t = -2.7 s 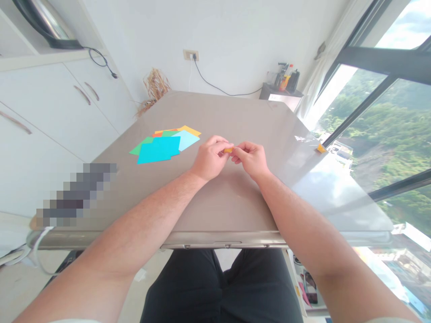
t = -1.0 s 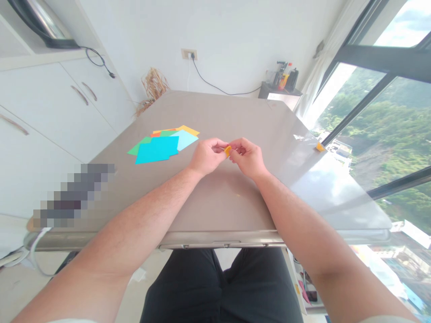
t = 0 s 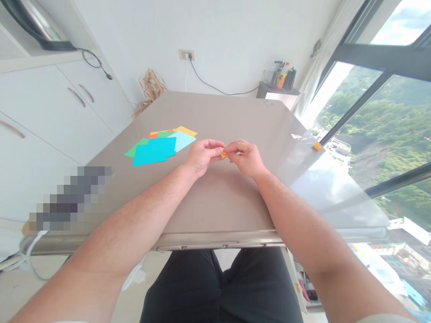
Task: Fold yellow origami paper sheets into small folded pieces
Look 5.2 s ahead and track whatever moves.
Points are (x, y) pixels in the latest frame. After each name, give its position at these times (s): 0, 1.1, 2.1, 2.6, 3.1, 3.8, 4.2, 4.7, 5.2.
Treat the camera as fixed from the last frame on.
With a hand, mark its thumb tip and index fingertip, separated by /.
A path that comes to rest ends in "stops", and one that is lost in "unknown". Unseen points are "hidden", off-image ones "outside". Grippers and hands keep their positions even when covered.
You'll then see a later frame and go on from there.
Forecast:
small folded yellow origami paper: (224, 154) (225, 152) (225, 146) (226, 150) (226, 144) (226, 146) (225, 147) (222, 154) (225, 148)
right hand: (228, 153)/(224, 152) (228, 151)/(230, 153) (225, 149)/(226, 150) (228, 147)/(229, 151) (221, 149)/(228, 153) (220, 148)/(228, 155) (224, 151)/(228, 158) (224, 153)/(227, 162) (228, 151)/(232, 152)

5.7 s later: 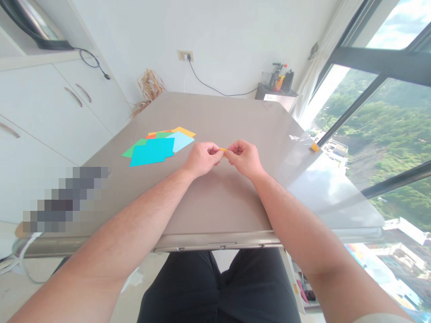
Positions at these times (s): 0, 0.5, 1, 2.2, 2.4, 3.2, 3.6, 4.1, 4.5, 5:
left hand: (221, 154)/(220, 159) (225, 153)/(222, 157) (228, 151)/(225, 156) (225, 147)/(225, 152) (225, 147)/(225, 151) (226, 148)/(224, 152) (224, 143)/(221, 147) (224, 145)/(223, 148) (225, 149)/(222, 145) (225, 150)/(221, 148)
right hand: (225, 155)/(230, 155) (225, 154)/(227, 152) (229, 153)/(228, 154) (227, 149)/(221, 152) (227, 149)/(226, 149) (229, 149)/(222, 153) (228, 149)/(222, 147) (229, 152)/(228, 151) stops

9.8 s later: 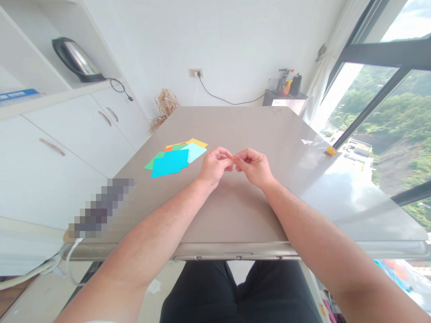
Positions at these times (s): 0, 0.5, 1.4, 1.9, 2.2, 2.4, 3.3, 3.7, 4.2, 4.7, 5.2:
small folded yellow origami paper: (234, 160) (234, 161) (235, 159) (235, 159) (233, 157) (233, 157) (236, 160) (231, 180) (232, 177) (236, 163) (235, 165)
right hand: (236, 161)/(235, 162) (238, 161)/(235, 162) (232, 161)/(235, 161) (233, 160)/(236, 161) (234, 159)/(235, 157) (234, 158)/(236, 157) (238, 157)/(241, 160) (244, 162)/(242, 162) (232, 176)/(233, 175) (236, 164)/(237, 166) (239, 165)/(240, 167)

